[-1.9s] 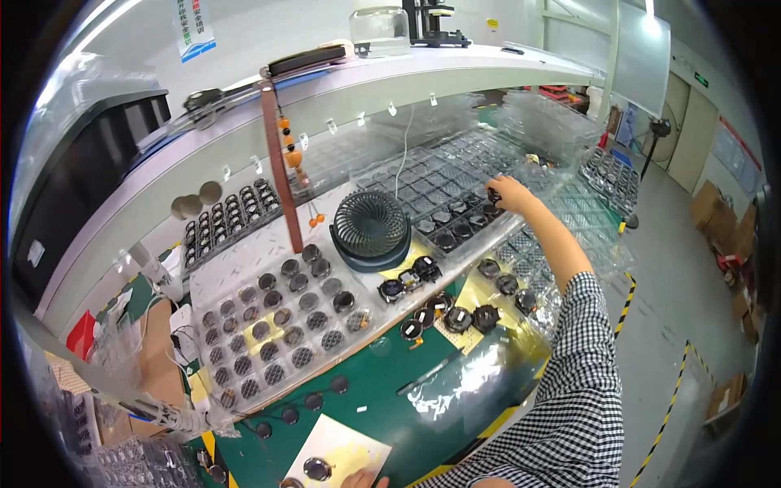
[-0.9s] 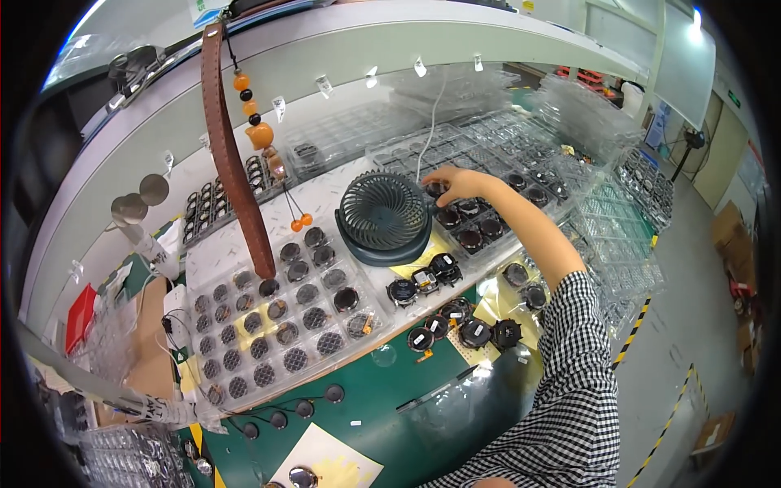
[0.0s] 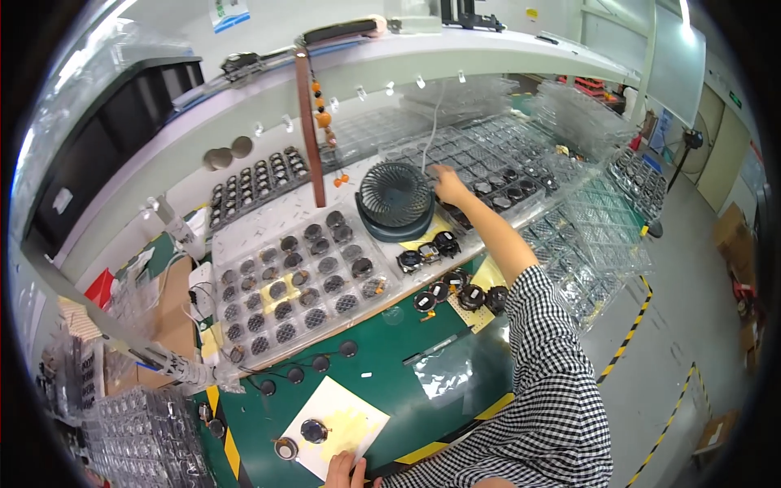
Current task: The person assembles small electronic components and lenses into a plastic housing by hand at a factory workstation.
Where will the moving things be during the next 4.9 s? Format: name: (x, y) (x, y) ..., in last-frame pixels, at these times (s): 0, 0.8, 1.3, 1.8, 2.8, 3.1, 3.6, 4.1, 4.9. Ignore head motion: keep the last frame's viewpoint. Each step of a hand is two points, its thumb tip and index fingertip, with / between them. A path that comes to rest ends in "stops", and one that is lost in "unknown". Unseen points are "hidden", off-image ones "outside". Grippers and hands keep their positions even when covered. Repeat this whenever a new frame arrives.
clear plastic tray lid: (600, 229) (600, 229) (601, 216) (514, 172) (483, 175) stops
left hand: (365, 477)/(364, 457) (371, 480)/(362, 464) (376, 479)/(367, 466) (375, 478)/(364, 466) (379, 476)/(369, 464) (372, 482)/(364, 472) (281, 464)/(258, 450) (245, 413)/(230, 397) outside
right hand: (436, 183)/(431, 165) (458, 189)/(460, 178) (584, 243)/(584, 237) (541, 202)/(542, 196) (457, 262)/(449, 250) (355, 421)/(335, 405) (324, 436)/(308, 421) (331, 349)/(329, 339) (272, 452)/(266, 448)

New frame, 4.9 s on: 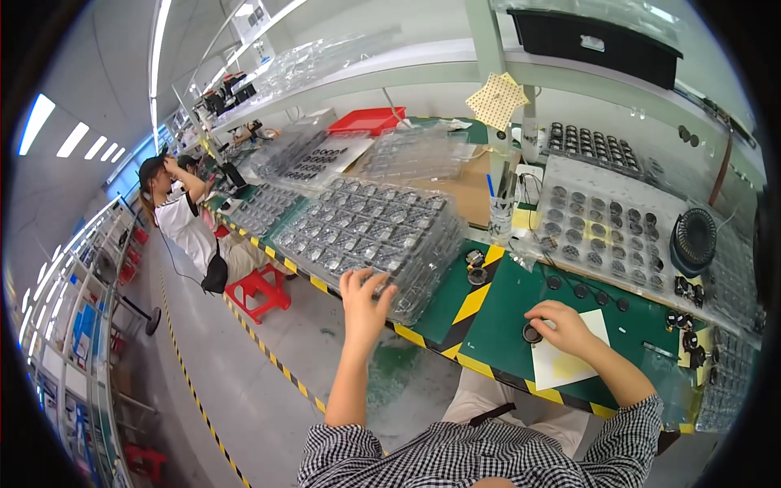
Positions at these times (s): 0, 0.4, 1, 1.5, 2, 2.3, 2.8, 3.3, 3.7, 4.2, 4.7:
clear plastic tray lid: (364, 229) (374, 171) (495, 233) (620, 295) hidden (747, 323) (737, 280) stops
clear glass jar: hidden hidden hidden hidden hidden hidden hidden hidden hidden (650, 356) (582, 403)
white jar lid: hidden hidden hidden hidden hidden hidden hidden hidden hidden (677, 333) (612, 394)
left hand: (392, 290)/(385, 276) (336, 224)/(333, 217) (514, 409)/(512, 403) (507, 432)/(532, 419) (522, 386)/(536, 377) (520, 388)/(531, 373) (512, 393)/(517, 369) (485, 369)/(503, 379) (509, 384)/(520, 366) (608, 415)/(628, 322) (587, 430)/(604, 359)
right hand: (536, 323)/(532, 317) (572, 350)/(569, 344) (576, 369)/(572, 325) (683, 408)/(689, 390) unknown

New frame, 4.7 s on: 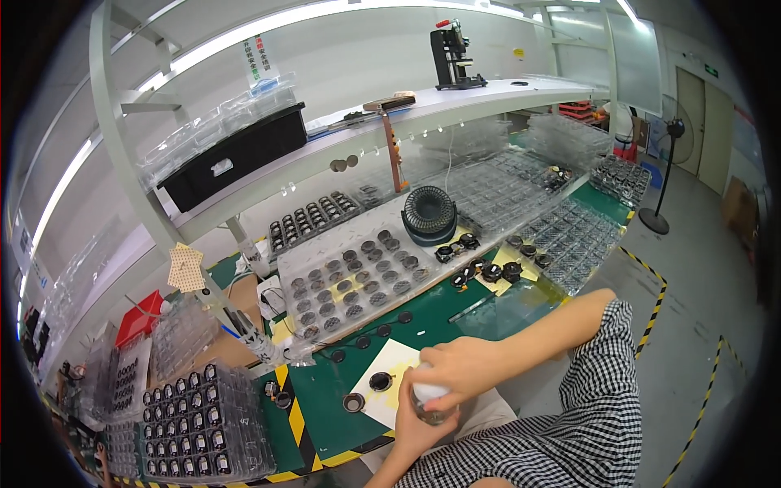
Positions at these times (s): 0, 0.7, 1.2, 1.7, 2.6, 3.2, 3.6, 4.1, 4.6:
clear glass jar: (433, 407) (445, 424) (427, 431) (435, 432) (412, 400) (412, 388) (410, 385) (400, 384) (397, 397)
white jar lid: (431, 390) (451, 404) (519, 336) (584, 324) (584, 326) (585, 329) (591, 331) stops
left hand: (461, 415)/(413, 371) (467, 440)/(438, 383) (441, 459)/(394, 378) (443, 435)/(391, 379) (422, 395)/(364, 406) (415, 385)/(364, 406) (405, 388)/(363, 409) (428, 357)/(352, 417) (413, 373)/(342, 438)
right hand: (434, 405)/(413, 379) (484, 415)/(438, 414) (552, 364)/(525, 336) (592, 360)/(598, 302) (581, 363)/(592, 299) (576, 365)/(589, 301) (586, 356)/(592, 302) stops

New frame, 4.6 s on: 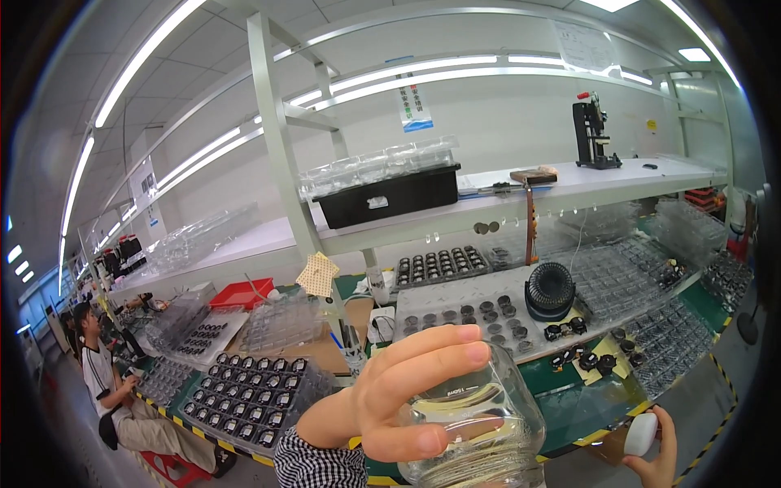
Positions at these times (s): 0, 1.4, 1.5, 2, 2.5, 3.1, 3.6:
clear glass jar: (471, 423) (492, 463) (497, 460) (495, 441) (572, 269) (579, 159) (585, 139)
white jar lid: (641, 434) (508, 433) (515, 432) (506, 415) (588, 225) (577, 142) (584, 124)
left hand: (490, 410)/(435, 422) (493, 483)/(511, 423) (498, 482)/(512, 421) (506, 463)/(496, 400) (459, 440)/(434, 400) (393, 455)/(370, 435) (396, 452)/(374, 433)
right hand: (630, 458)/(656, 407) (509, 467)/(493, 409) (512, 458)/(507, 400) (523, 458)/(517, 382) (578, 282)/(585, 229) (562, 161)/(583, 156) (572, 152)/(580, 151)

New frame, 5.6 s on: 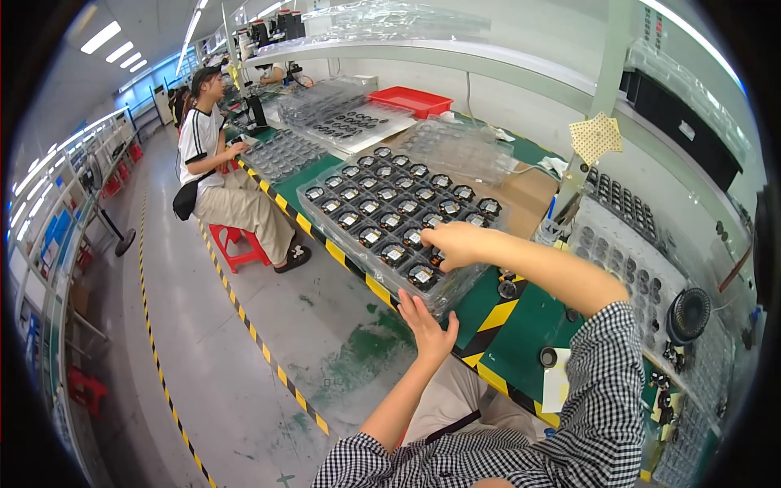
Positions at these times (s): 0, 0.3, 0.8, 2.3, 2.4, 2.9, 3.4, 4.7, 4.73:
stack of black watch housings with orange flex cables: (437, 256) (417, 273) (449, 219) (487, 198) (478, 185) (452, 196) (466, 180) (530, 312) (530, 312)
left hand: (452, 313)/(414, 295) (448, 315)/(413, 296) (449, 318)/(414, 297) (447, 318)/(416, 299) (447, 319)/(416, 300) (446, 319)/(415, 300) (447, 316)/(418, 296) (447, 317)/(399, 299) (445, 318)/(399, 300)
right hand: (447, 270)/(429, 245) (423, 284)/(405, 259) (454, 239)/(440, 213) (494, 213)/(476, 193) (486, 205)/(471, 184) (470, 208)/(449, 191) (473, 197)/(462, 175) (453, 216)/(439, 201) (452, 219)/(437, 202)

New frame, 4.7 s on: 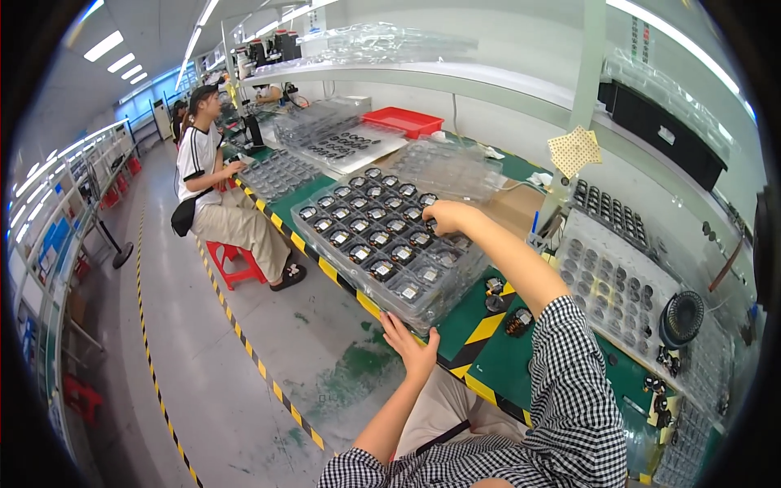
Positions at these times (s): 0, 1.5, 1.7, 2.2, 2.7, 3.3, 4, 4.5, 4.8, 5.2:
stack of black watch housings with orange flex cables: (432, 223) (401, 244) (399, 254) (376, 267) (390, 227) (422, 201) (405, 211) stops
right hand: (440, 234)/(425, 218) (409, 254)/(390, 239) (407, 264)/(389, 247) (384, 283)/(367, 262) (397, 245)/(381, 220) (434, 211)/(417, 196) (418, 224)/(399, 204) stops

